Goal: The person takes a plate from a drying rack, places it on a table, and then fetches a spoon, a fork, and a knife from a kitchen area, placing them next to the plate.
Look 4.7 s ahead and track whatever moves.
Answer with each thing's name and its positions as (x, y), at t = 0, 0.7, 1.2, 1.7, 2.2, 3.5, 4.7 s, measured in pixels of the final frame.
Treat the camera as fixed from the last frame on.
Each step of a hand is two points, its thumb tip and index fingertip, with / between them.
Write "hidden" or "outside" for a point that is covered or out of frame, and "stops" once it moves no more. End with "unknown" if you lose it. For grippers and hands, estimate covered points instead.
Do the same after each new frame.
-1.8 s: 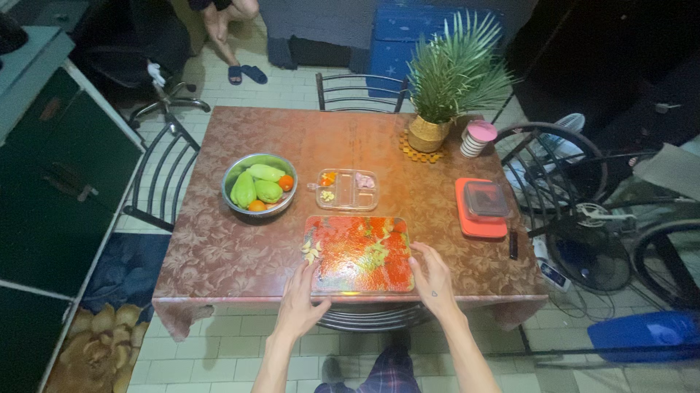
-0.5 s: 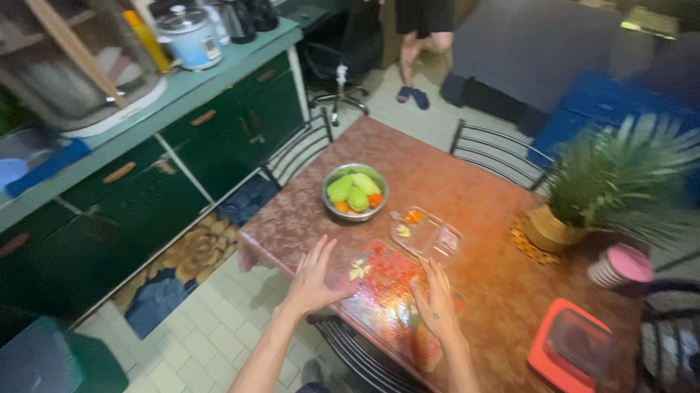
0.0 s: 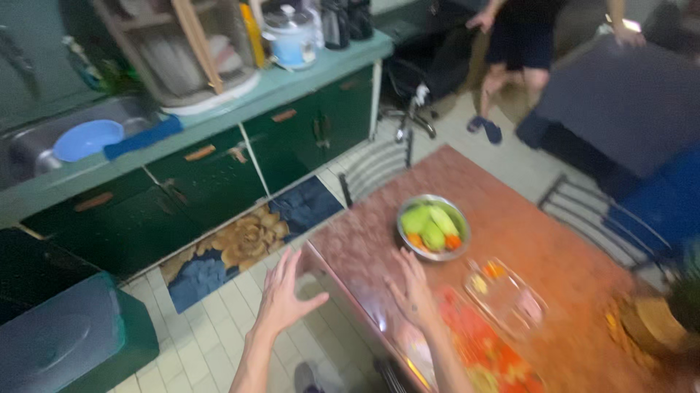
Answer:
transparent dish cabinet door with tan handle: (219, 38) (219, 38) (219, 38) (219, 38) (214, 14) outside outside
left hand: (326, 298)/(296, 249) (220, 207)/(183, 176) (201, 131)/(170, 106) (177, 86)/(151, 60) (159, 56)/(141, 33) (183, 38)/(158, 13) (164, 39)/(134, 20)
right hand: (387, 281)/(396, 253) (273, 183)/(276, 161) (232, 105)/(233, 89) (201, 58)/(198, 38) (157, 14)/outside outside (173, 28)/(163, 21)

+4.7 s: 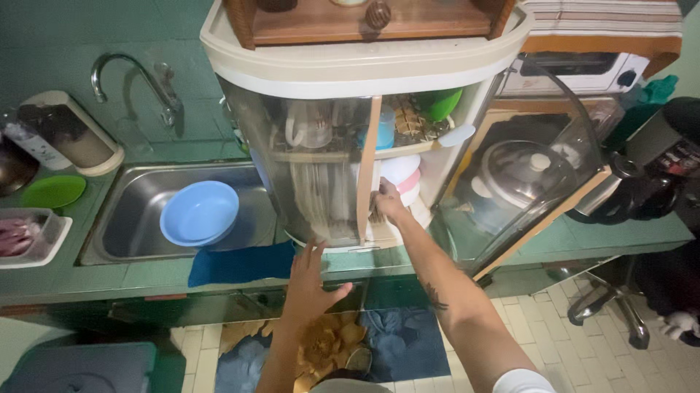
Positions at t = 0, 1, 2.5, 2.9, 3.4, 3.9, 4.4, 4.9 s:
pink striped plate with white underside: (377, 186) (373, 183) (402, 195) (421, 200) (446, 250) outside outside outside
left hand: (349, 285)/(324, 244) (347, 290)/(324, 248) (362, 289)/(338, 241) (370, 296)/(347, 247) (349, 264)/(363, 256) (436, 352)/(451, 345) outside outside
right hand: (375, 193)/(369, 179) (366, 193)/(370, 185) (424, 203)/(422, 196) (450, 216)/(449, 206) (484, 283)/(485, 268) outside outside outside

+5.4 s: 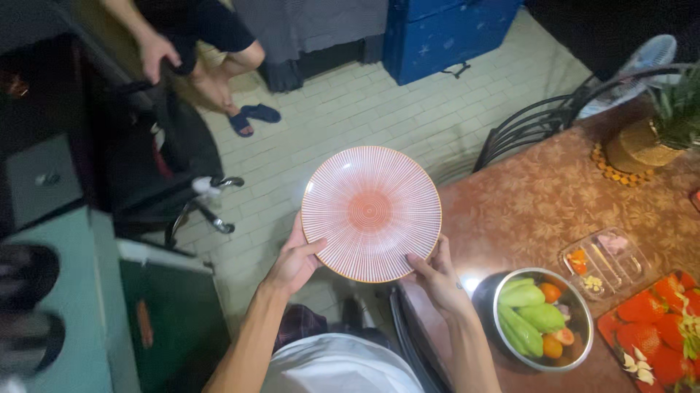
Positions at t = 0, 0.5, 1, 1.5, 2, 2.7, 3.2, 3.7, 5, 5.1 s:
pink striped plate with white underside: (371, 214) (409, 135) (466, 155) (502, 197) (520, 191) (522, 176) (556, 146) (557, 148) (549, 163) (549, 163)
left hand: (325, 241)/(317, 203) (361, 128)/(366, 105) (399, 75)/(407, 81) (512, 58)/(530, 64) (581, 72)/(626, 74) (584, 72)/(632, 90) (585, 68)/(632, 87) (585, 69)/(629, 89) (556, 90)/(607, 103) (556, 92)/(606, 105)
right hand: (410, 256)/(421, 232) (424, 177)/(447, 168) (446, 176)/(472, 184) (476, 210)/(490, 219) (488, 190)/(505, 203) (492, 162)/(501, 175) (500, 165)/(508, 180) (505, 175)/(504, 182) (498, 187)/(496, 195) (498, 186)/(496, 195)

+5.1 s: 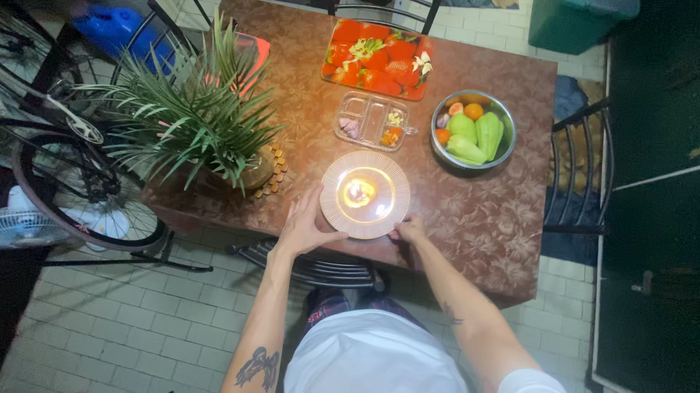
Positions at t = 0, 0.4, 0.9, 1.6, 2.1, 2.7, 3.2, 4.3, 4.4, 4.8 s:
clear divided tray of chopped ingredients: (371, 121) (371, 121) (376, 118) (382, 112) (383, 108) (383, 108) (383, 108) (383, 108) (383, 108) hidden
steel bowl of vegetables: (472, 130) (472, 130) (472, 130) (472, 130) (472, 130) (486, 123) (498, 104) stops
left hand: (345, 238)/(317, 184) (355, 210)/(339, 167) (355, 144)/(347, 108) (365, 133)/(347, 99) (432, 151)/(421, 131) (461, 127)/(469, 133) (454, 186)/(463, 160) (687, 327)/outside outside outside
right hand: (392, 221)/(396, 216) (394, 223)/(397, 219) (411, 222)/(418, 218) (411, 221)/(428, 214) (427, 233)/(444, 230) (440, 238)/(466, 234) (457, 258)/(483, 255) outside outside outside

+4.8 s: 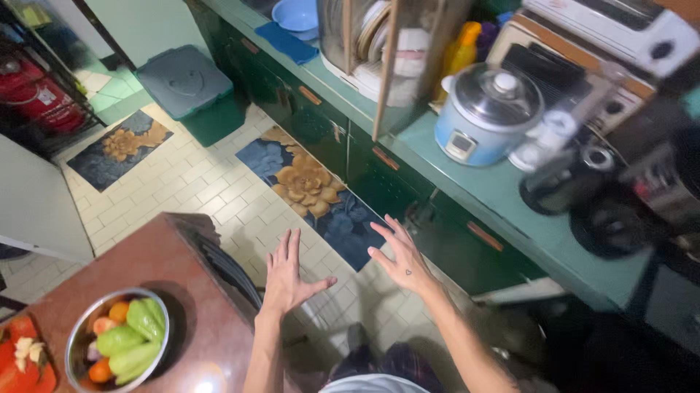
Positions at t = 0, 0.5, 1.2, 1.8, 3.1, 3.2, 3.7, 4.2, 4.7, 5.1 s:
left hand: (333, 283)/(294, 228) (303, 161)/(259, 124) (235, 65)/(191, 40) outside outside outside outside outside outside outside
right hand: (372, 256)/(374, 228) (331, 137)/(328, 119) (249, 59)/(243, 51) outside outside outside outside outside outside outside

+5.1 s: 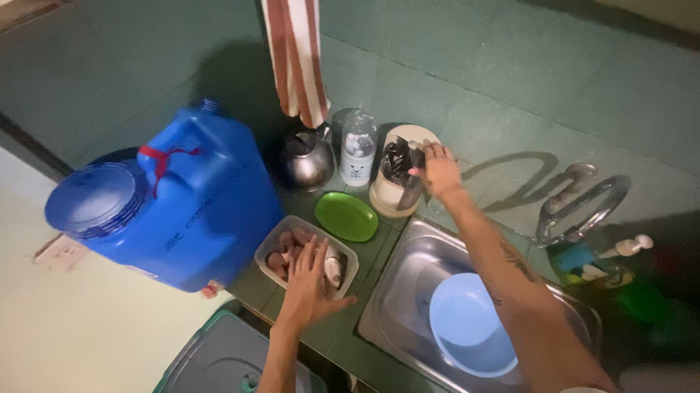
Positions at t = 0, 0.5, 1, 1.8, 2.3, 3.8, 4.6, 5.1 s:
metal spoon: hidden hidden hidden hidden (341, 172) (371, 151) (432, 332) outside
metal fork: hidden hidden hidden hidden hidden (380, 147) (488, 356) outside
left hand: (354, 301)/(324, 238) (382, 223)/(369, 192) (378, 151)/(380, 139) (366, 131)/(368, 122) (344, 115)/(342, 118) (373, 146)/(375, 142) (469, 311)/(466, 306) outside
right hand: (406, 170)/(428, 143) (424, 191)/(438, 162) (456, 224)/(478, 198) (459, 231)/(481, 210) (448, 227)/(469, 201) (493, 265)/(518, 244) (480, 382)/outside outside

